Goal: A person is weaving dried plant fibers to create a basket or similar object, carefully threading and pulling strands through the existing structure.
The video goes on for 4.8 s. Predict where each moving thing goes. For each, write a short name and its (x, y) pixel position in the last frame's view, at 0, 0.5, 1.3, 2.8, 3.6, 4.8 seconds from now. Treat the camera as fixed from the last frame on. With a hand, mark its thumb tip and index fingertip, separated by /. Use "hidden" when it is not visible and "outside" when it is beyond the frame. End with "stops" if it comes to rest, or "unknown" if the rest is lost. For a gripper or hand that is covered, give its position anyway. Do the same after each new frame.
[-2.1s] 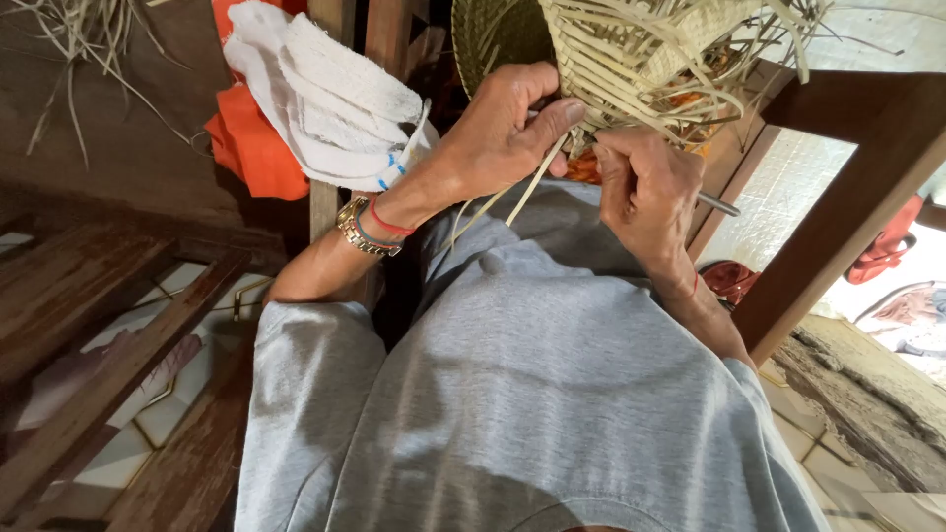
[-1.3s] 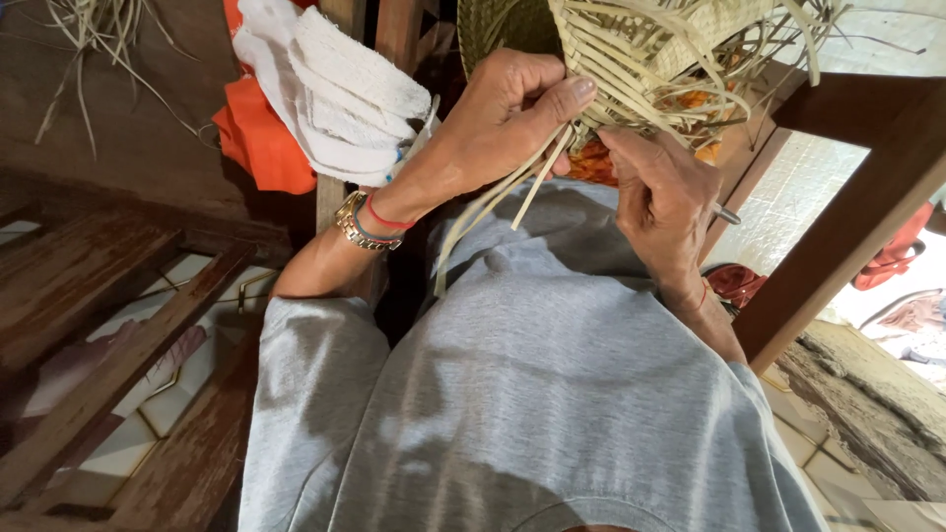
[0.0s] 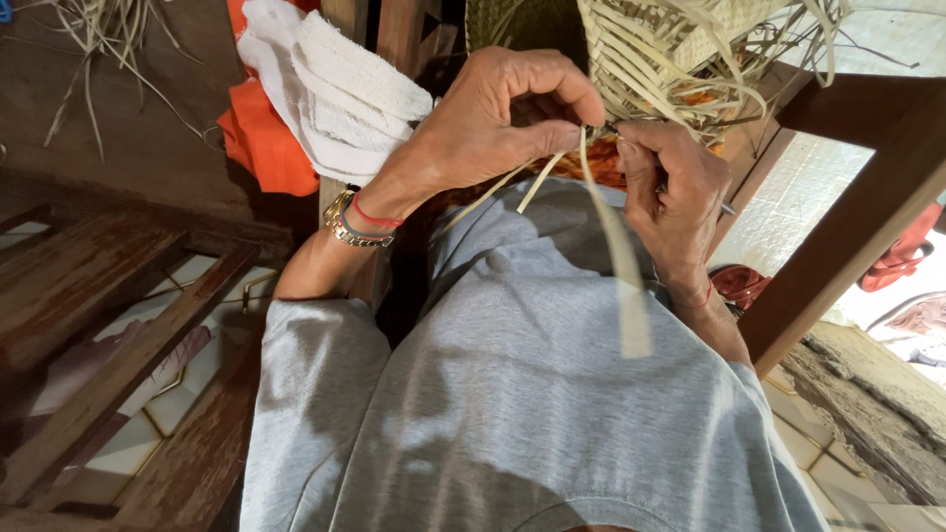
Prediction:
woven plant fiber basket: (647, 41) (646, 41) (646, 41) outside outside outside
slim metal weaving tool: (726, 207) (726, 223) (738, 226) (747, 139) (738, 90) (738, 150)
left hand: (580, 134)/(593, 125) (590, 89)/(569, 88) (583, 92)/(557, 85) outside outside outside
right hand: (631, 137)/(627, 132) (637, 147)/(626, 112) (632, 136)/(632, 106) (600, 65)/(597, 42) (614, 15)/(595, 8) (619, 90)/(607, 77)

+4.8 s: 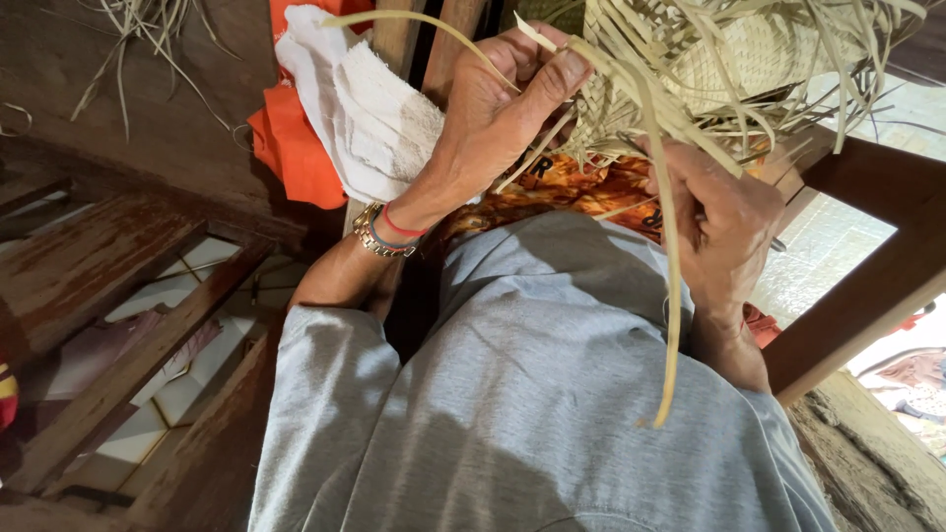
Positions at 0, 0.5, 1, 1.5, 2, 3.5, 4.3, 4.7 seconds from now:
woven plant fiber basket: (707, 56) (712, 66) (724, 81) (712, 79) (715, 87) (700, 89) stops
slim metal weaving tool: (774, 242) (742, 275) (565, 274) (662, 149) (761, 299) (725, 262) (731, 260) (751, 271)
left hand: (581, 58)/(583, 70) (594, 75)/(593, 76) (616, 112)/(613, 110) (617, 118)/(594, 105) (623, 129)/(598, 119) (630, 145)/(607, 143) (621, 189)/(628, 137) (618, 175)/(625, 130)
right hand: (664, 164)/(653, 148) (628, 240)/(606, 225) (582, 285)/(565, 249) (674, 165)/(706, 85) (688, 199)/(665, 176) (634, 187)/(635, 183) (639, 192)/(651, 176) (645, 190)/(648, 170)

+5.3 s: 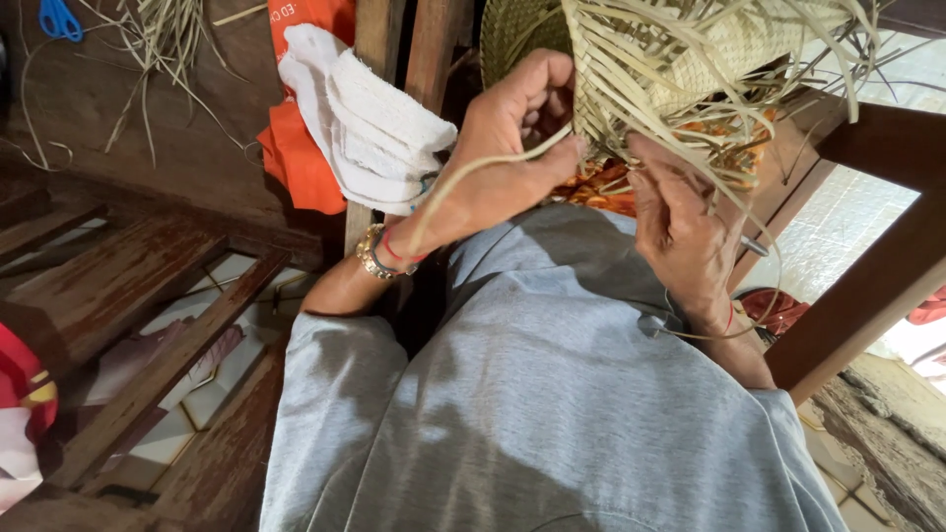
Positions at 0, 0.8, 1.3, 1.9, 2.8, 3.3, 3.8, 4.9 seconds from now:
woven plant fiber basket: (662, 56) (643, 58) (631, 58) (633, 59) (628, 62) (633, 68) (629, 69) (636, 80)
slim metal weaving tool: (748, 244) hidden hidden hidden hidden hidden (771, 260) (775, 252)
left hand: (583, 141)/(584, 107) (573, 92)/(559, 108) (549, 61)/(564, 70) (549, 64)/(563, 72) (556, 63)/(561, 74) (565, 87)/(570, 100) (552, 85)/(541, 123) (582, 123)/(543, 157)
right hand: (631, 169)/(635, 141) (633, 164)/(639, 119) (619, 126)/(628, 77) (627, 135)/(635, 88) (726, 89)/(714, 56) (892, 193)/(822, 217) (659, 146)/(647, 132) (660, 147)/(645, 135)

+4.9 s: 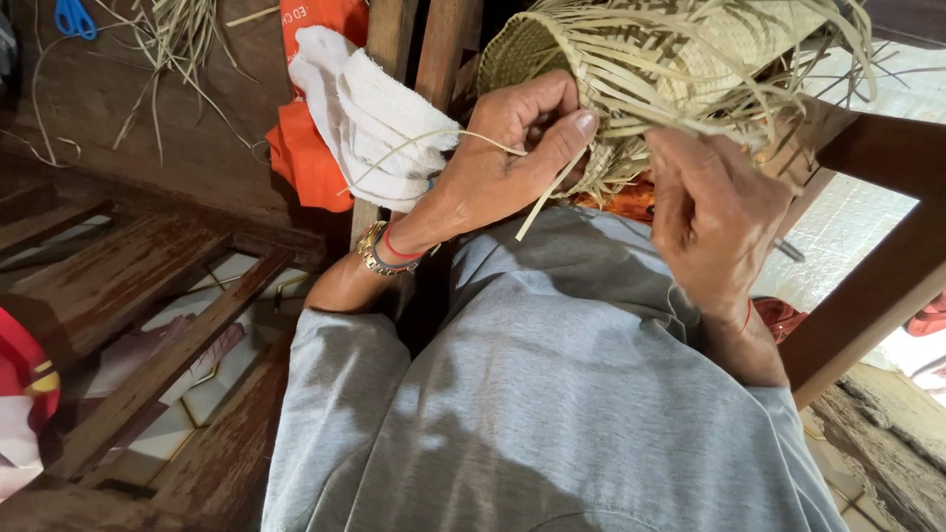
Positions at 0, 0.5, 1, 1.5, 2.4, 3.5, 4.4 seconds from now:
woven plant fiber basket: (650, 74) (655, 61) (659, 66) (659, 62) (652, 52) (663, 62) (654, 55)
slim metal weaving tool: (783, 247) (816, 245) (801, 250) (803, 230) (826, 223) (750, 253) (715, 226)
left hand: (596, 115)/(557, 149) (594, 117)/(561, 138) (600, 138)/(561, 144) (598, 139)/(563, 143) (596, 110)/(570, 144) (595, 118)/(568, 149) (595, 127)/(560, 139)
right hand: (670, 144)/(655, 132) (670, 154)/(662, 155) (660, 147)/(653, 149) (662, 119)/(658, 122) (693, 131)/(685, 136) (667, 195)/(627, 162) (630, 145)/(620, 143)

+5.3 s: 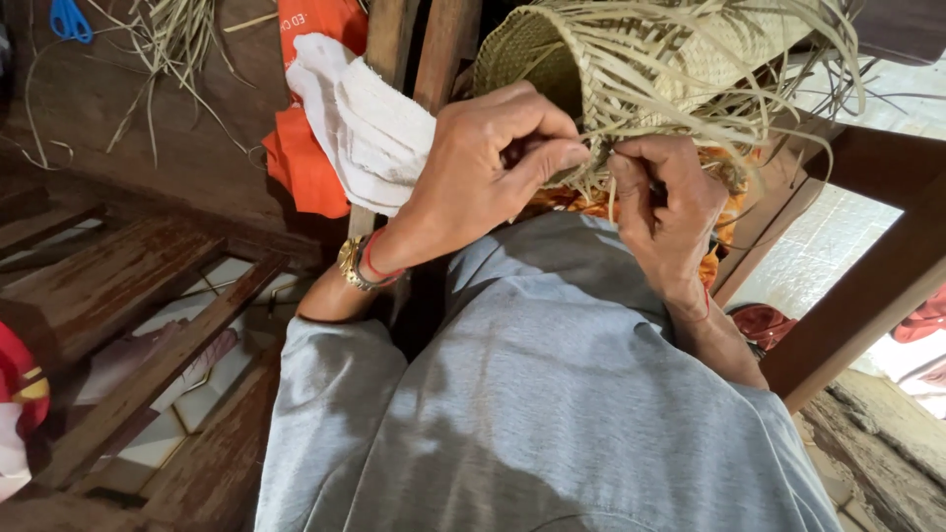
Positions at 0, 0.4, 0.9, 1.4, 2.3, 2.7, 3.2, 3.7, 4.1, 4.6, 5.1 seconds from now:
woven plant fiber basket: (647, 66) (646, 71) (646, 72) (647, 75) (655, 79) (650, 85) (650, 99) (632, 84) (635, 89) (631, 98) (625, 87)
slim metal weaving tool: hidden hidden hidden hidden (712, 250) (713, 255) (703, 265) (731, 298) (637, 214) (626, 183) (717, 228)
left hand: (589, 146)/(574, 153) (582, 142)/(573, 157) (570, 147)/(561, 167) (590, 147)/(570, 157) (589, 148)/(568, 115) (582, 151)/(552, 163) (591, 164)/(546, 172) (565, 108)/(575, 118) (577, 140)/(561, 161) (583, 162)/(587, 178) (575, 128)/(538, 157)
right hand: (619, 153)/(624, 158) (620, 156)/(624, 156) (621, 158)/(624, 160) (629, 164)/(621, 174) (617, 172)/(608, 154) (648, 202)/(605, 163) (629, 199)/(594, 177) (674, 235)/(630, 185) (612, 210)/(618, 190) (595, 178)/(605, 199) (699, 218)/(701, 243)

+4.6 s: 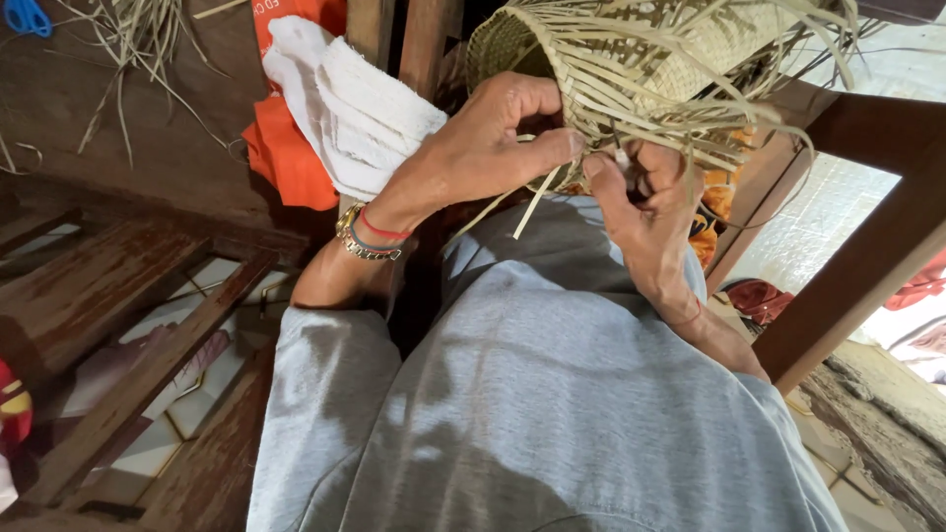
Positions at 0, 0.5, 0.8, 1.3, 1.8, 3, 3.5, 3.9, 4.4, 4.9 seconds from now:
slim metal weaving tool: (624, 160) (717, 203) (672, 217) (733, 262) (735, 257) (761, 275) (746, 260) (721, 247) (721, 225) (735, 229)
left hand: (580, 138)/(584, 154) (570, 102)/(533, 135) (583, 106)/(525, 136) (584, 117)/(534, 155) (583, 126)/(556, 148) (594, 137)/(578, 159) (594, 127)/(570, 153) (592, 128)/(572, 157) (604, 127)/(581, 158) (588, 134)/(618, 142)
right hand: (592, 155)/(603, 177) (698, 194)/(701, 219) (690, 232)/(683, 227) (643, 172)/(612, 152) (654, 182)/(604, 152) (667, 200)/(612, 156) (660, 181)/(606, 147) (649, 174)/(607, 150) (636, 160)/(619, 165) (638, 156)/(641, 153)

